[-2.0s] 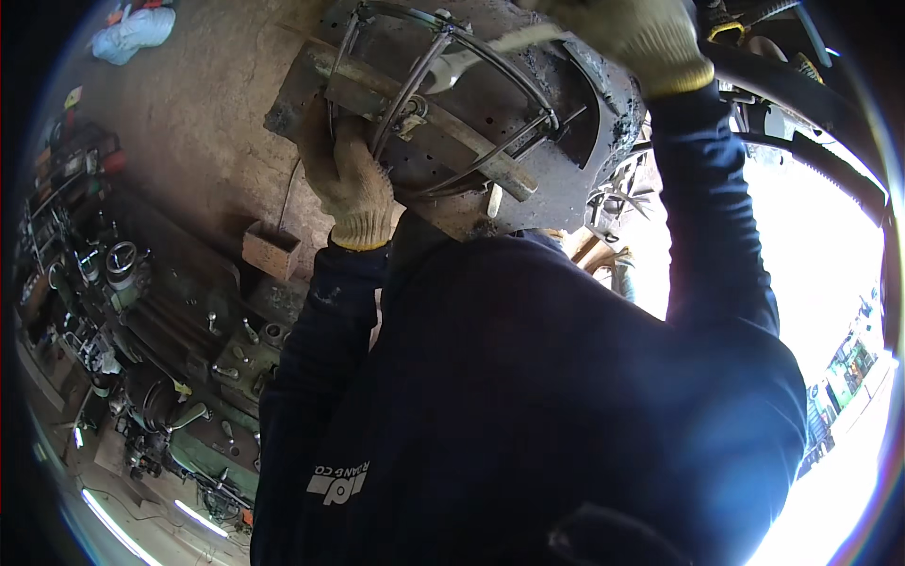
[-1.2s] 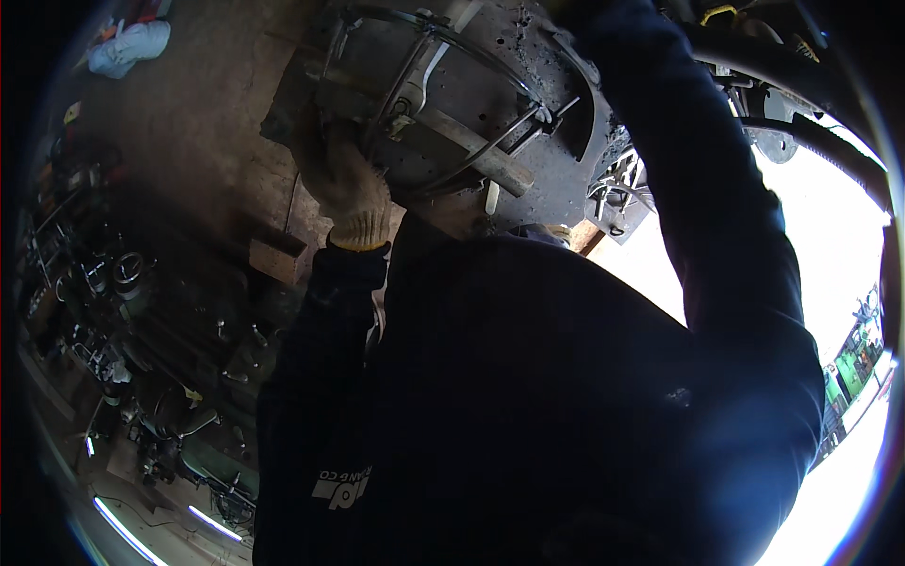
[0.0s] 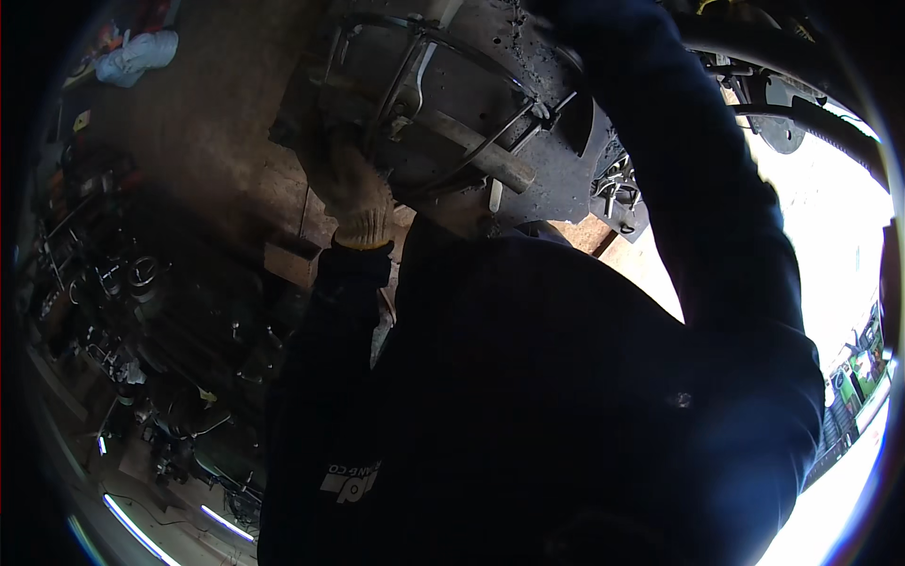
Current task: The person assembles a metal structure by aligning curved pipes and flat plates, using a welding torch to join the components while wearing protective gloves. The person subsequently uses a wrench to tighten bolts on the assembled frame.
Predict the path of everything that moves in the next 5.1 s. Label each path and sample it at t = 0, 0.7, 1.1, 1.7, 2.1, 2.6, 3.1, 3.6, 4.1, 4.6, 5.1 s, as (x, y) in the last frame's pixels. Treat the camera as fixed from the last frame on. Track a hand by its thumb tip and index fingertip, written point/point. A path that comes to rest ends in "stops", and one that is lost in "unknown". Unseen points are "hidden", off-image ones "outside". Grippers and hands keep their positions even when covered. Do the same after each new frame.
silver open-end wrench: (431, 31) (475, 76) (476, 77) (411, 24) (476, 67) (410, 18) (483, 35) (480, 75) (483, 72) (395, 36) (484, 65)
left hand: (342, 131)/(320, 116) (328, 127)/(316, 112) (336, 122)/(328, 105) (338, 127)/(328, 106) (329, 129)/(315, 117) (337, 126)/(326, 110) (337, 123)/(319, 107) (332, 115)/(336, 97) (343, 117)/(333, 95) (343, 119)/(333, 98) (335, 126)/(319, 109)
right hand: outside (507, 20)/(544, 28) (515, 34)/(553, 40) outside (517, 10)/(543, 12) outside outside (536, 26)/(566, 34) (532, 19)/(565, 27) outside (527, 4)/(557, 6)

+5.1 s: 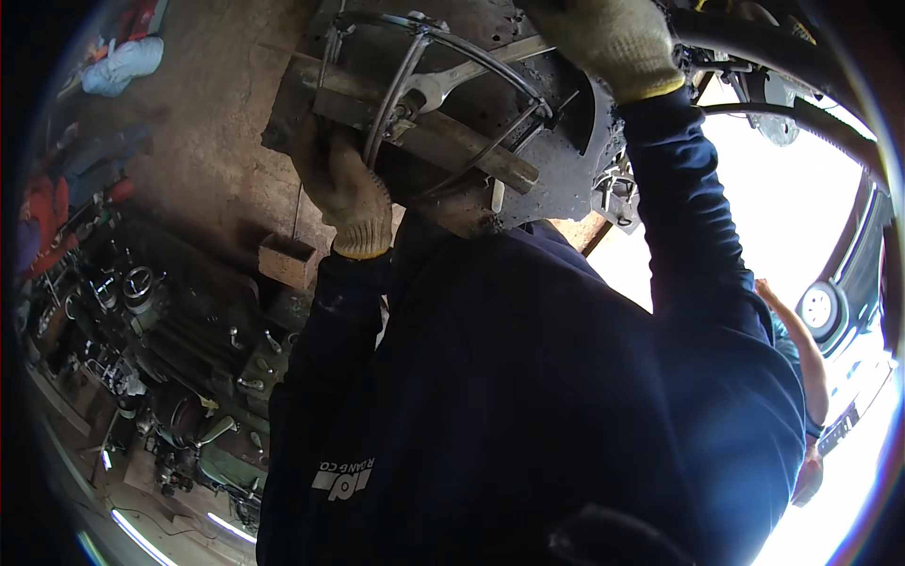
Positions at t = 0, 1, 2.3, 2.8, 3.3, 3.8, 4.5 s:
silver open-end wrench: (485, 62) (484, 63) (480, 62) (455, 49) (442, 20) (482, 64) (376, 13)
left hand: (331, 128)/(313, 111) (334, 132)/(317, 109) (332, 121)/(320, 106) (348, 129)/(316, 113) (353, 131)/(319, 107) (332, 132)/(309, 114) (318, 143)/(303, 122)
right hand: (530, 0)/(559, 2) (526, 4)/(557, 7) (528, 1)/(558, 6) outside outside (529, 2)/(558, 7) outside

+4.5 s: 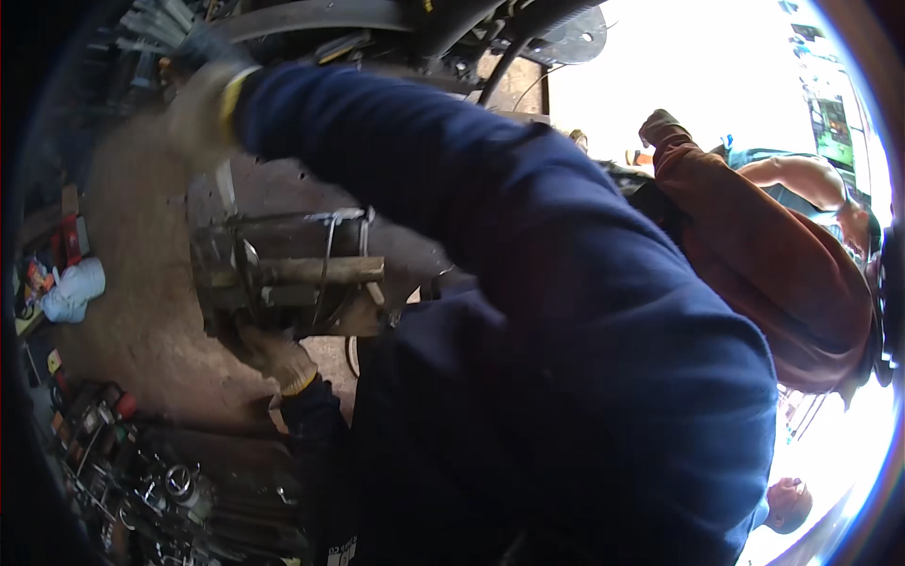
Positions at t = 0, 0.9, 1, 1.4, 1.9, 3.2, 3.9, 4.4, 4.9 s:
silver open-end wrench: (226, 191) (308, 192) (308, 192) (304, 204) (241, 176) hidden (274, 141) (293, 120) (293, 120)
left hand: (242, 305)/(226, 293) (235, 288)/(222, 278) (234, 288)/(222, 277) (244, 297)/(225, 287) (242, 288)/(224, 277) stops
right hand: (211, 148)/(215, 132) (308, 126)/(334, 106) (308, 125)/(333, 105) (305, 142)/(332, 126) (201, 127)/(221, 98) (203, 114)/(235, 79) (294, 147)/(280, 123) (294, 265)/(269, 256) (291, 266)/(256, 252)

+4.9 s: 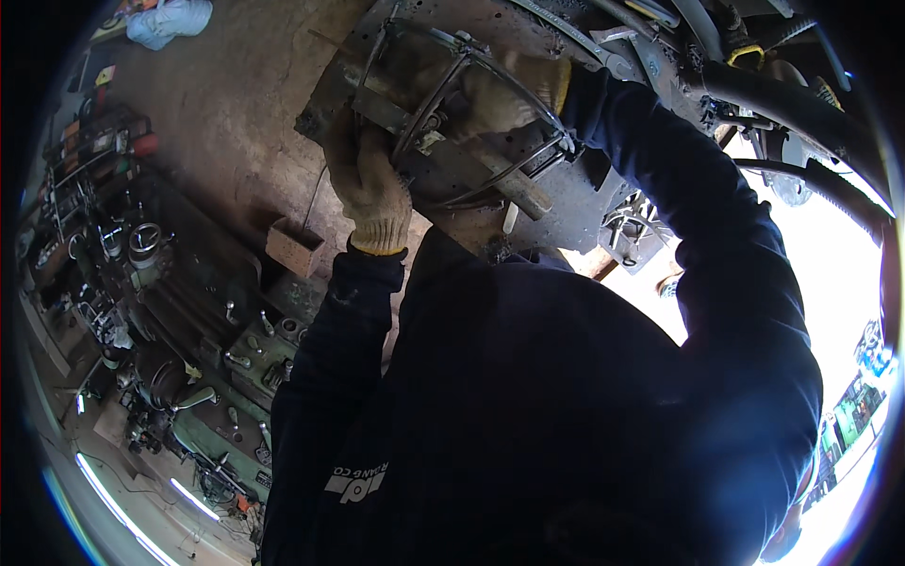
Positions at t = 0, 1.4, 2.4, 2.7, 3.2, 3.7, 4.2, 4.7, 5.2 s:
steel hex nut: (436, 122) (433, 127) (434, 123) (433, 124) (435, 124) (432, 126) (433, 125) (453, 79) (473, 36)
left hand: (364, 129)/(353, 103) (364, 134)/(357, 110) (361, 130)/(355, 106) (361, 129)/(354, 106) (364, 130)/(354, 107) (360, 132)/(351, 108) (363, 131)/(354, 108) (364, 131)/(354, 104) (365, 145)/(347, 121)
right hand: (440, 142)/(412, 102) (456, 137)/(427, 97) (439, 133)/(410, 103) (439, 134)/(421, 124) (444, 137)/(422, 118) (446, 137)/(428, 126) (442, 129)/(417, 114) (488, 42)/(467, 18) (451, 120)/(436, 93)

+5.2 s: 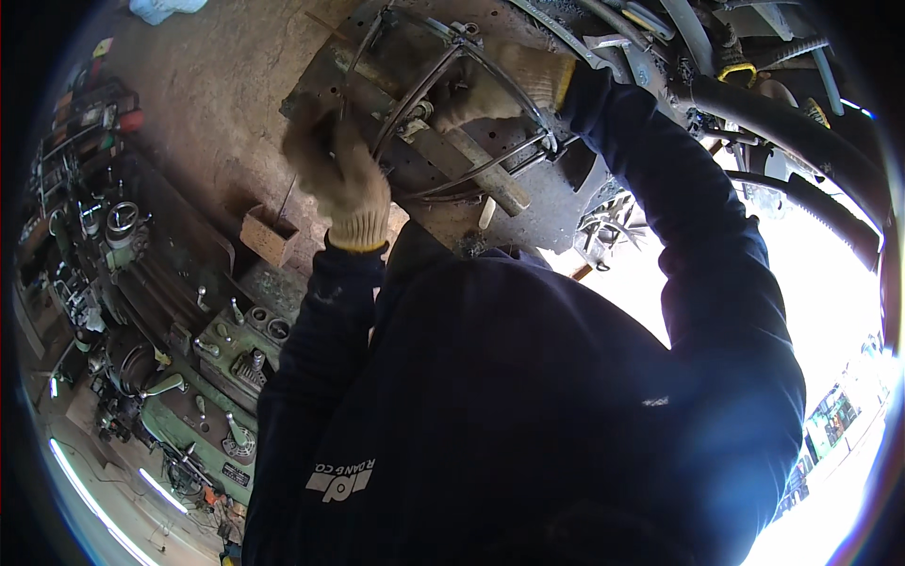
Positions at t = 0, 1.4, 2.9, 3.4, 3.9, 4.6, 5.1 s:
curved flat steel strip: hidden hidden hidden hidden hidden (594, 109) (577, 84)
left hand: (352, 126)/(336, 101) (408, 145)/(411, 167) (448, 114)/(402, 8) (451, 105)/outside (448, 109)/(418, 3) (466, 189)/(456, 56) (458, 186)/(448, 54)
right hand: (440, 109)/(428, 81) (428, 113)/(412, 91) (533, 141)/(540, 157) (537, 122)/(545, 140) (530, 122)/(536, 146) (563, 159)/(596, 143) (551, 126)/(549, 116)

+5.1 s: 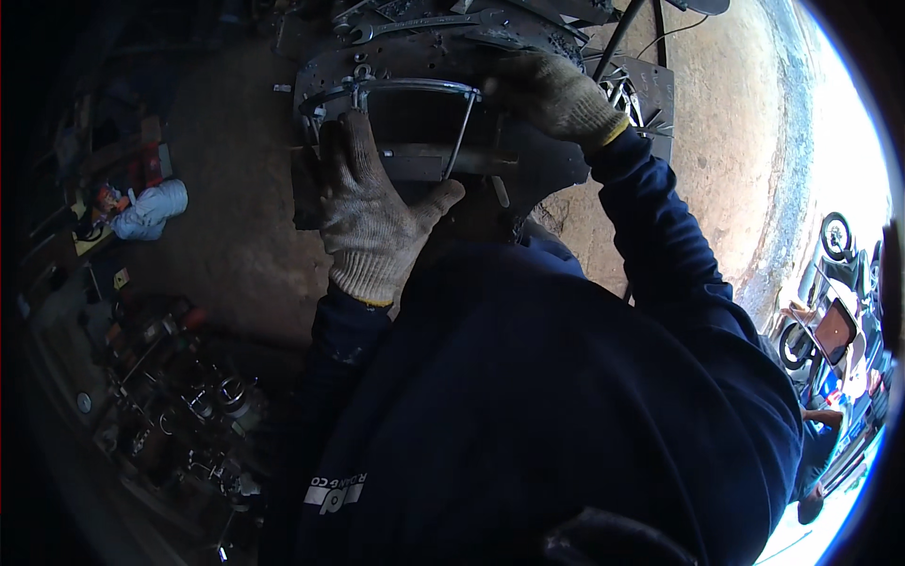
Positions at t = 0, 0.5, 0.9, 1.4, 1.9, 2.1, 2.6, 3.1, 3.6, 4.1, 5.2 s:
curved flat steel strip: (474, 45) (380, 73) (382, 65) (369, 74) (481, 50) (487, 51) (485, 53) (529, 61) stops
left hand: (456, 189)/(356, 105) (461, 177)/(363, 96) (465, 171)/(364, 97) (462, 147)/(350, 102) (447, 154)/(346, 106) (455, 153)/(349, 103) (480, 158)/(365, 96) (454, 152)/(349, 101) (364, 132)/(365, 105) (382, 135)/(376, 141) (360, 140)/(359, 156)
right hand: (484, 91)/(483, 86) (386, 75)/(418, 84) (419, 66)/(411, 67) (413, 83)/(396, 79) (502, 83)/(499, 49) (476, 98)/(462, 66) (486, 99)/(469, 69) (503, 38)/(493, 20) (581, 56)/(583, 45) (546, 92)/(546, 78) (615, 7)/outside

